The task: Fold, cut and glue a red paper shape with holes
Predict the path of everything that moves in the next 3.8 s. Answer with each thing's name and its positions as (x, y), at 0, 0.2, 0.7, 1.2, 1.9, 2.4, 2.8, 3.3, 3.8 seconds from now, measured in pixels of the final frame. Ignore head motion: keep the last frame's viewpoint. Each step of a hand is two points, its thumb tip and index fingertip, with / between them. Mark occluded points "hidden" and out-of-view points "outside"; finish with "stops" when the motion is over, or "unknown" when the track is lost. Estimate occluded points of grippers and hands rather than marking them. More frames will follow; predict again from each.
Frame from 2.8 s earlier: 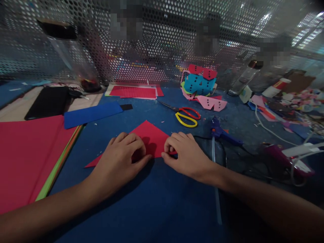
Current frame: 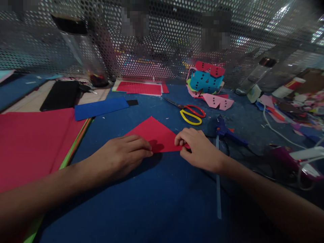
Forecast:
left hand: (144, 156)/(154, 156) (145, 150)/(154, 149) (152, 149)/(147, 151) (149, 149)/(146, 150) (140, 151)/(137, 151) (137, 151)/(136, 151) (132, 152)/(131, 151) (126, 152)/(126, 153) (121, 152)/(119, 154)

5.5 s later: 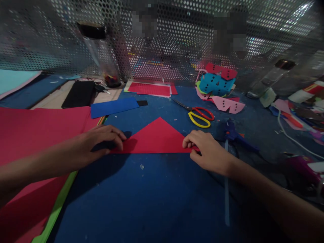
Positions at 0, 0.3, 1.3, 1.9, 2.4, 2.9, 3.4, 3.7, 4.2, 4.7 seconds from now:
left hand: (112, 147)/(120, 148) (108, 145)/(120, 146) (131, 152)/(141, 145) (130, 155)/(140, 152) (131, 153)/(136, 152) (131, 155)/(137, 155) (132, 154)/(131, 156) (131, 152)/(130, 155) (134, 151)/(127, 154) (133, 152)/(123, 153)
right hand: (196, 151)/(186, 149) (200, 151)/(185, 149) (178, 154)/(176, 151) (176, 156)/(177, 152) (180, 154)/(175, 151) (178, 156)/(175, 155) (176, 157)/(178, 157) (176, 155)/(179, 155) (176, 152)/(183, 154) (176, 152)/(185, 153)

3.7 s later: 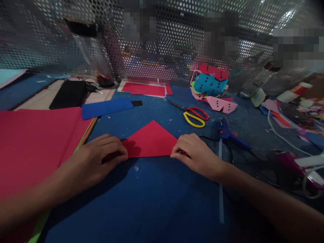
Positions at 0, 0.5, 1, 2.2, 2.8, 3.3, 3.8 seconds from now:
left hand: (125, 154)/(124, 157) (128, 153)/(121, 156) (127, 153)/(117, 155) (120, 151)/(112, 154) (118, 152)/(108, 154) (117, 152)/(108, 154) unknown
right hand: (171, 155)/(175, 155) (171, 153)/(179, 154) (172, 152)/(180, 153) (177, 151)/(184, 153) (180, 150)/(187, 152) (183, 150)/(190, 152) (185, 150)/(193, 152)

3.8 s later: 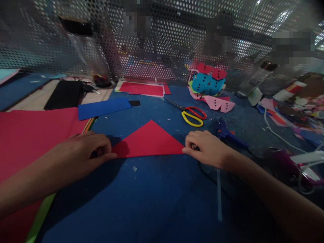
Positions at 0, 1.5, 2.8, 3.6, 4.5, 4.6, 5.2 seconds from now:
right hand: (184, 149)/(191, 151) (186, 149)/(193, 150) (189, 149)/(192, 149) (189, 148)/(192, 149) (189, 148)/(192, 149) (189, 149)/(192, 149) (177, 147)/(179, 147)

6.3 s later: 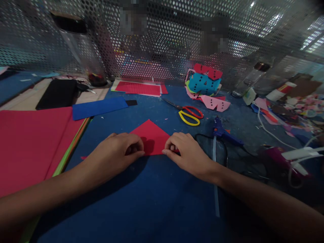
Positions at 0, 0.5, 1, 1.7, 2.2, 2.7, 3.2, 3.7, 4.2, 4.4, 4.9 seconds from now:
left hand: (143, 150)/(141, 152) (142, 154)/(156, 155) (140, 156)/(159, 155) (140, 156)/(159, 155) (139, 155)/(159, 156) (142, 156)/(159, 156) (150, 154)/(154, 155) (152, 151)/(148, 153) (148, 152)/(146, 153) (147, 152)/(145, 152) (140, 152)/(138, 153)
right hand: (164, 151)/(169, 151) (164, 151)/(169, 150) (167, 151)/(169, 150) (178, 150)/(178, 151) (184, 150)/(181, 150) (183, 150)/(176, 150) (169, 150)/(170, 152) stops

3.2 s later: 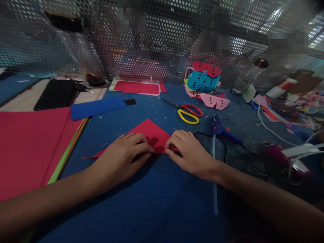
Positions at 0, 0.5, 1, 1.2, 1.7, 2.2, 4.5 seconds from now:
left hand: (149, 153)/(153, 154) (151, 150)/(147, 152) (147, 151)/(145, 152) (146, 151)/(144, 152) (139, 151)/(137, 152) (132, 152)/(129, 152) (106, 150)/(102, 152)

